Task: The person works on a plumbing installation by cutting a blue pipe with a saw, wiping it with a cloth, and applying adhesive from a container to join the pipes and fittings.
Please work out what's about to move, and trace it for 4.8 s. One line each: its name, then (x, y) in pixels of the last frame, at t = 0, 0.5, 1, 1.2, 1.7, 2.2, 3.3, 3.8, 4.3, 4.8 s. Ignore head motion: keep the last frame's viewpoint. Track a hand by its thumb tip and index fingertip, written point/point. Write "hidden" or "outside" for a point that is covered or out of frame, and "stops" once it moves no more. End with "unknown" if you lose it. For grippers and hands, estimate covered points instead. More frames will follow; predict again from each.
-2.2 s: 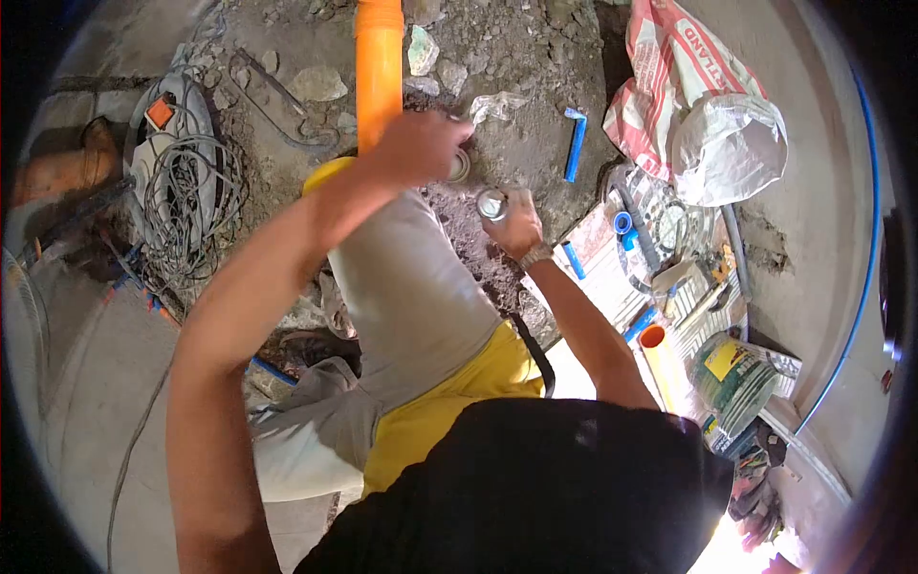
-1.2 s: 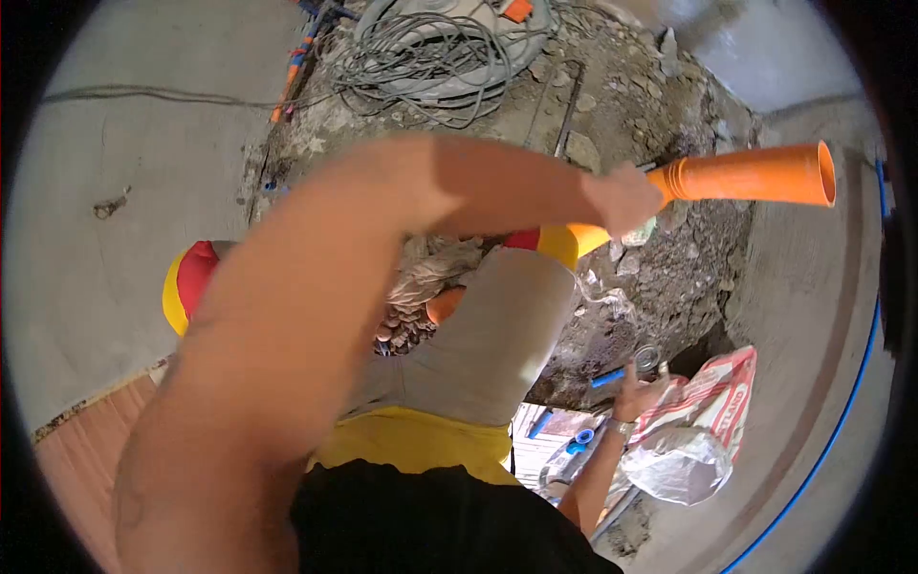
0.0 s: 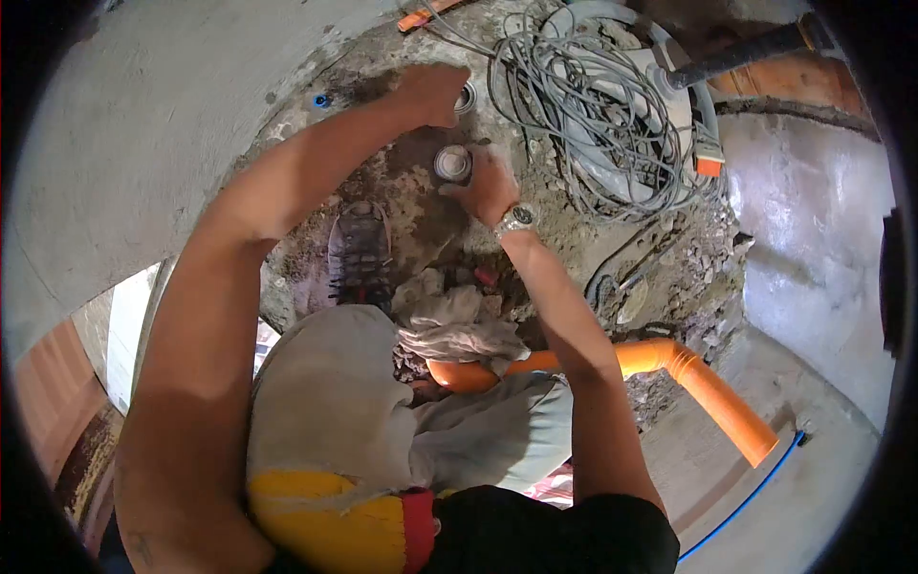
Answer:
small orange pipe fitting: hidden hidden (382, 81) (381, 81) (396, 72) (388, 88) (491, 269) (489, 275) (496, 259) (494, 272)
dirty grey cloth: (456, 321) (456, 321) (456, 321) (456, 321) (456, 321) (456, 321) (484, 315) (484, 313) (499, 320) (491, 318)
thin applicator stick: hidden (495, 109) (464, 108) (457, 105) (475, 106) hidden hidden hidden hidden hidden
left hand: (450, 120)/(460, 76) (446, 132)/(448, 90) (385, 103)/(388, 69) (382, 94)/(390, 67) (394, 83)/(399, 60) (389, 101)/(389, 79) (496, 278)/(490, 269) (491, 273)/(485, 271) (489, 244)/(505, 251) (494, 258)/(497, 272)
right hand: (452, 183)/(473, 152) (521, 137)/(521, 129) (483, 105)/(481, 102) (479, 108)/(480, 104) (502, 121)/(501, 112) (495, 125)/(512, 113) (526, 288)/(524, 290) (527, 291)/(522, 297) (528, 288)/(528, 286) (513, 297)/(514, 282)

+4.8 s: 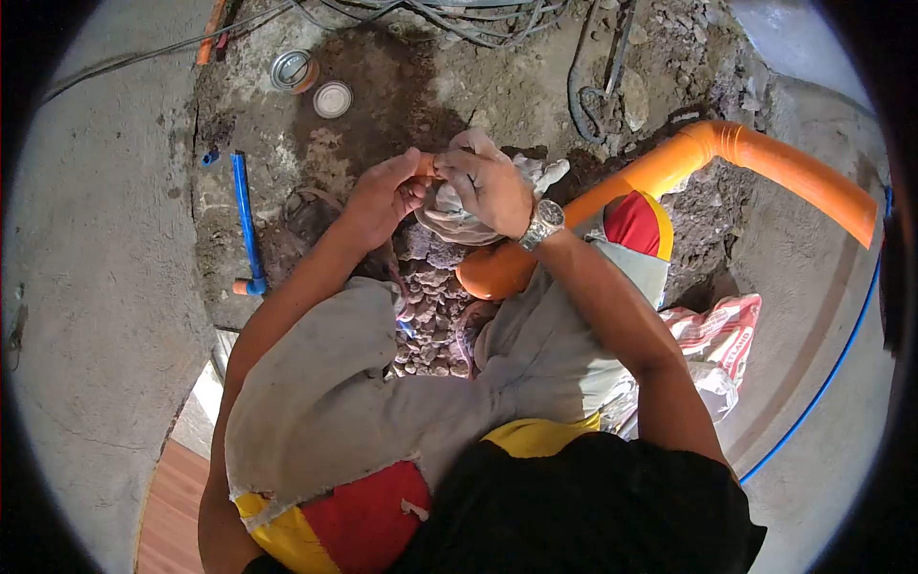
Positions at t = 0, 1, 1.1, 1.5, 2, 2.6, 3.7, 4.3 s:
small orange pipe fitting: (425, 165) (437, 154) (440, 159) (445, 161) (422, 134) (437, 144) hidden (316, 189)
dirty grey cloth: (466, 210) (471, 195) (469, 200) (474, 215) (467, 191) (454, 204) (468, 213) (459, 207)
left hand: (410, 154)/(431, 163) (431, 149)/(447, 155) (432, 151)/(445, 152) (433, 173)/(447, 153) (409, 125)/(426, 136) (439, 150)/(433, 125) (467, 186)/(474, 176) (328, 197)/(326, 179)
right hand: (457, 175)/(447, 161) (460, 168)/(452, 161) (460, 167)/(454, 156) (476, 173)/(464, 173) (463, 156)/(450, 140) (462, 157)/(452, 145) (475, 133)/(479, 130) (328, 51)/(311, 36)

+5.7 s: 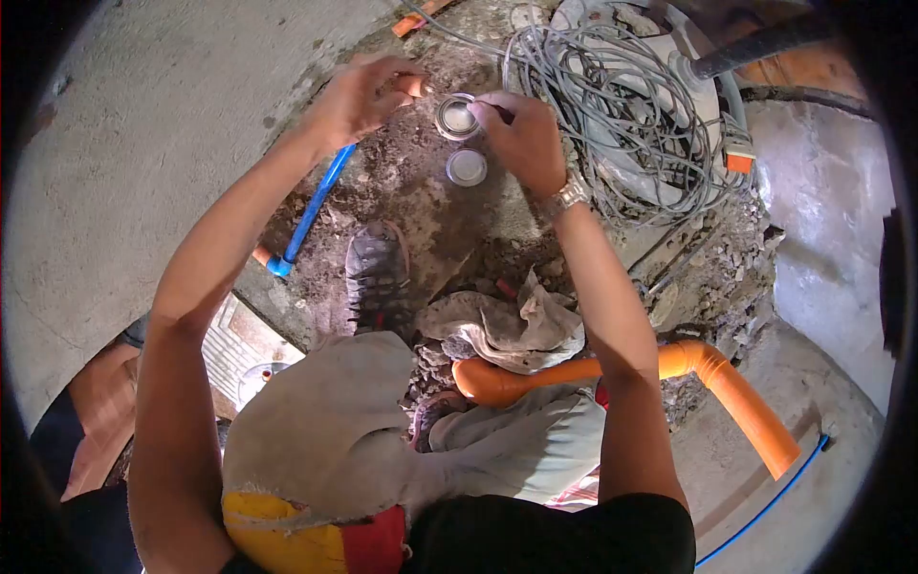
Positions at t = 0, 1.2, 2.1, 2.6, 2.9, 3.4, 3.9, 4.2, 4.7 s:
small orange pipe fitting: (412, 86) (420, 188) (433, 236) (433, 235) (426, 235) hidden hidden hidden (430, 231)
thin applicator stick: (456, 98) (473, 119) (422, 42) hidden hidden hidden hidden hidden (394, 54)
left hand: (407, 96)/(420, 70) (426, 195)/(411, 179) (433, 247)/(425, 226) stops
right hand: (478, 110)/(479, 106) (490, 123)/(488, 112) (434, 52)/(441, 57) (421, 74)/(422, 73) (380, 73)/(383, 69) (390, 53)/(384, 52) (381, 69)/(379, 65) (390, 72)/(394, 70) (394, 69)/(394, 68)

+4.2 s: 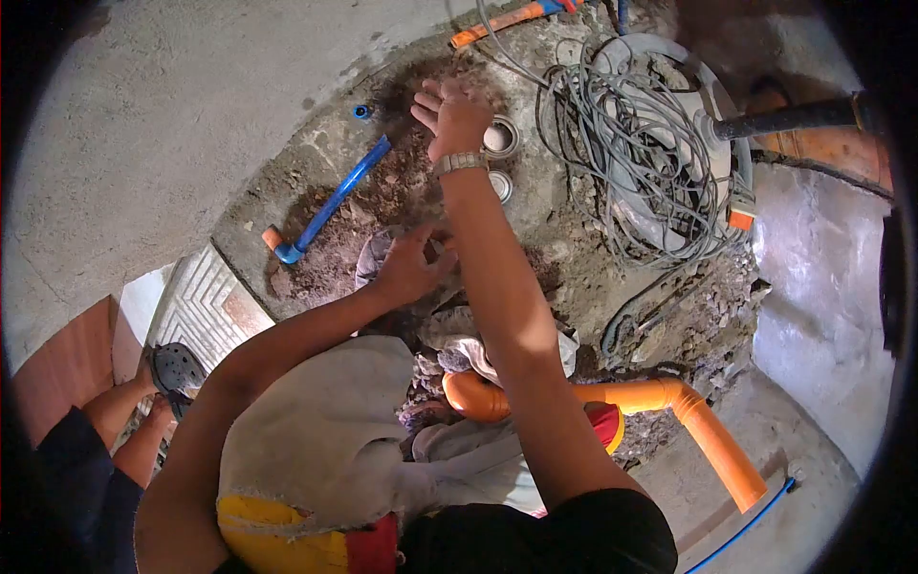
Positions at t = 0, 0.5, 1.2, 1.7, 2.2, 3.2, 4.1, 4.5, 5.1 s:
small orange pipe fitting: hidden (453, 243) (410, 128) (433, 103) (450, 109) (417, 58) (452, 44) stops
thin applicator stick: hidden (455, 65) (511, 149) (519, 139) (494, 119) (512, 142) stops
left hand: (455, 256)/(448, 232) (456, 255)/(449, 236) (404, 135)/(402, 114) (424, 111)/(431, 86) (453, 104)/(453, 91) (416, 57)/(410, 54) (450, 49)/(439, 38) (440, 45)/(446, 51) (451, 37)/(445, 43)
right hand: (445, 82)/(446, 80) (451, 80)/(449, 78) (530, 158)/(533, 158) (546, 151)/(549, 155) (517, 132)/(518, 123) (533, 152)/(532, 148) (548, 78)/(552, 82) (524, 9)/(519, 17) (519, 8)/(519, 21)

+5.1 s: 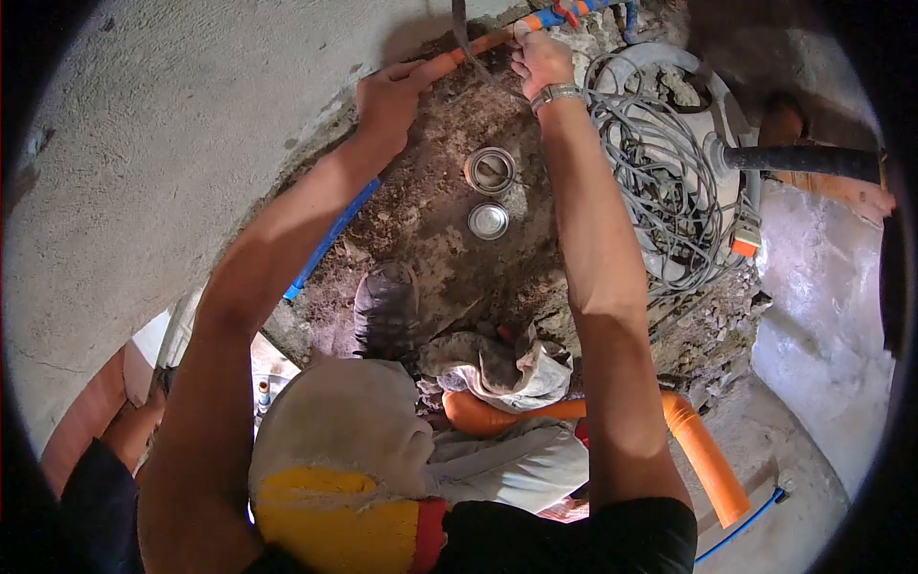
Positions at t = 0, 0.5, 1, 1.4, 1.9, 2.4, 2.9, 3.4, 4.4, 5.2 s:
thin applicator stick: (509, 178) (509, 178) (509, 178) (509, 178) (509, 178) (509, 178) (509, 178) (509, 178) (529, 203) (470, 102)
left hand: (438, 67)/(432, 70) (441, 89)/(435, 71) (432, 86)/(434, 82) (417, 85)/(433, 76) (421, 80)/(435, 80) (414, 81)/(427, 77) (417, 80)/(426, 77) (424, 81)/(430, 69) (429, 83)/(437, 77) (417, 82)/(428, 75)
right hand: (516, 23)/(516, 37) (521, 27)/(515, 36) (522, 30)/(516, 43) (526, 28)/(521, 57) (516, 28)/(514, 46) (588, 59)/(565, 72) (402, 382)/(401, 362) (522, 273)/(527, 263) (526, 210)/(526, 199) (480, 113)/(469, 118)

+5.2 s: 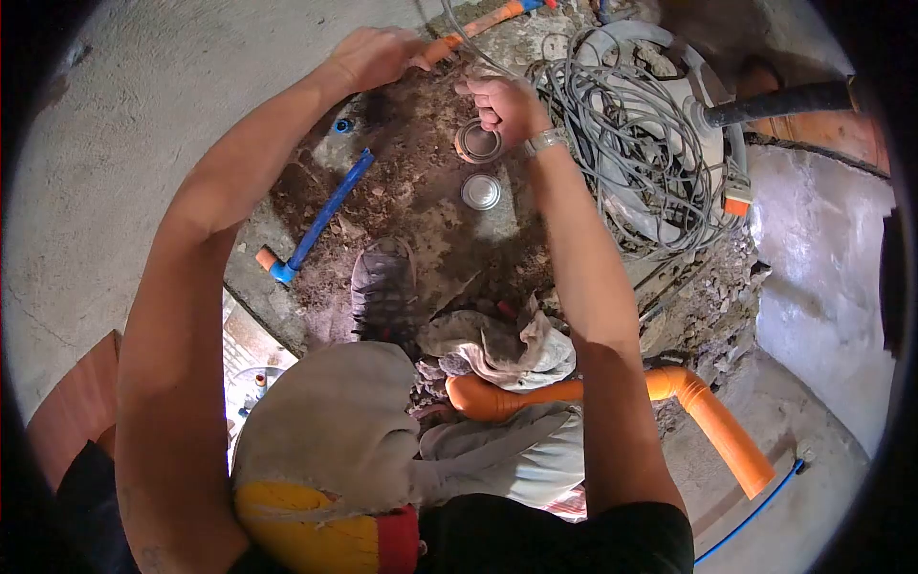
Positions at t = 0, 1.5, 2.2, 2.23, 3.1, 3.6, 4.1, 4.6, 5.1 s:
thin applicator stick: (456, 75) hidden hidden hidden (465, 67) (471, 80) (513, 254) (533, 265) (576, 266)
left hand: (406, 59)/(416, 53) (409, 63)/(414, 55) (419, 65)/(416, 57) (419, 65)/(416, 57) (413, 59)/(420, 57) (413, 60)/(418, 59) (418, 63)/(414, 55) (396, 58)/(395, 44) (329, 228)/(321, 210)
right hand: (466, 81)/(456, 87) (465, 1)/outside (549, 119)/(533, 107) (536, 114)/(523, 107) (481, 77)/(472, 85) (490, 94)/(488, 107) (531, 281)/(518, 285) (542, 289)/(531, 289) (577, 302)/(567, 304)

